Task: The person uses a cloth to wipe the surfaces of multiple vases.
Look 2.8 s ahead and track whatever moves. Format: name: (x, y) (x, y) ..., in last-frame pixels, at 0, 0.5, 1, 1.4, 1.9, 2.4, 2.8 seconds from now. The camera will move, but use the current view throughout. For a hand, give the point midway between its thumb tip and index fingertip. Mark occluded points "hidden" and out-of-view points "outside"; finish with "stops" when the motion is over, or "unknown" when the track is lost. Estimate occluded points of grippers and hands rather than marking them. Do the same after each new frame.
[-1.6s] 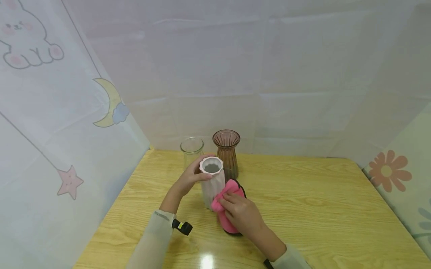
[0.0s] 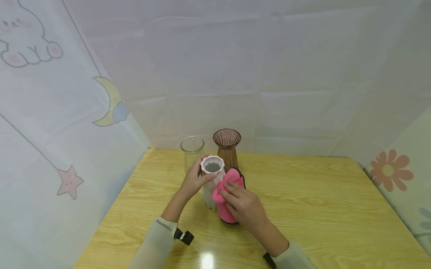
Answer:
pink cleaning cloth: (229, 197) (231, 206) (233, 204) (231, 188) (230, 191) (230, 204) (230, 210)
right hand: (226, 197) (226, 205) (231, 198) (231, 186) (227, 191) (225, 203) (224, 209)

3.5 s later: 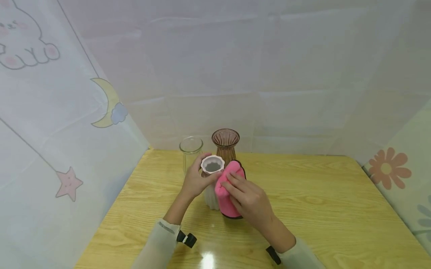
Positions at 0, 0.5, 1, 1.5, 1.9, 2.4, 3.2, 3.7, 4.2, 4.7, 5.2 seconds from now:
pink cleaning cloth: (230, 190) (228, 190) (229, 200) (230, 211) (230, 209) (228, 191) (228, 202) (227, 211) (230, 205) (227, 190) (226, 198)
right hand: (229, 188) (226, 188) (226, 200) (225, 208) (229, 201) (225, 187) (224, 201) (221, 209) (227, 199) (223, 188) (222, 196)

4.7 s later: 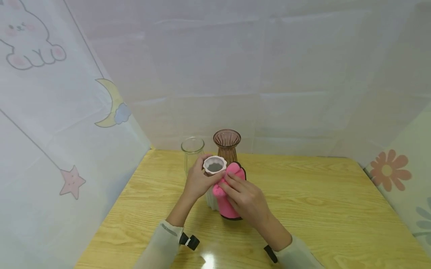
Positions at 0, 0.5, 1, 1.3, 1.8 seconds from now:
pink cleaning cloth: (230, 191) (229, 198) (228, 208) (228, 211) (232, 195)
right hand: (226, 188) (225, 196) (222, 205) (221, 208) (229, 194)

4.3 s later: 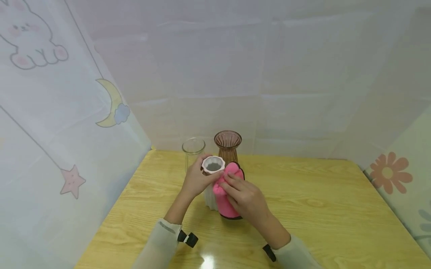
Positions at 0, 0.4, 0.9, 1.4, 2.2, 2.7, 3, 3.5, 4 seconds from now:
pink cleaning cloth: (230, 191) (228, 198) (227, 210) (228, 215) (229, 191) (228, 200) (227, 207) (228, 216) (232, 194)
right hand: (225, 187) (224, 196) (222, 207) (222, 210) (226, 188) (224, 199) (223, 205) (223, 212) (228, 191)

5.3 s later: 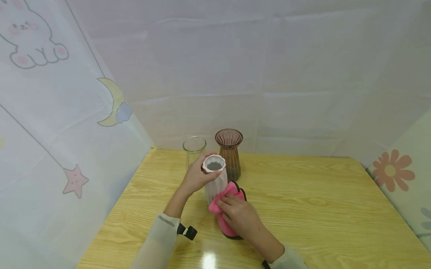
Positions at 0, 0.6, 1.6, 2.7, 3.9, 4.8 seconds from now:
pink cleaning cloth: (228, 210) (230, 212) (229, 196) (229, 214) (228, 194) (228, 207)
right hand: (223, 207) (227, 204) (225, 194) (224, 209) (224, 191) (224, 203)

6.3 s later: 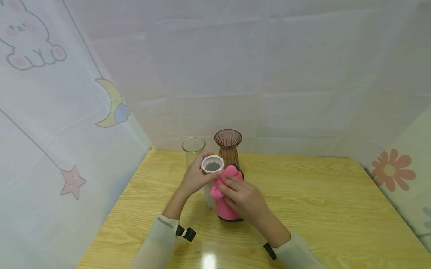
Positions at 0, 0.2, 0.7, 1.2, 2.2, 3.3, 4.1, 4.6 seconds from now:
white ribbed vase: (212, 182) (212, 182) (213, 182) (214, 182) (227, 181) (244, 178) (256, 171) (261, 163)
pink cleaning cloth: (228, 193) (228, 195) (229, 201) (230, 209) (244, 207) (261, 204) (272, 196) (276, 189)
left hand: (221, 164) (221, 164) (221, 164) (221, 164) (235, 163) (255, 159) (268, 150) (272, 143)
right hand: (225, 189) (224, 192) (225, 199) (226, 206) (240, 203) (258, 200) (270, 190) (274, 181)

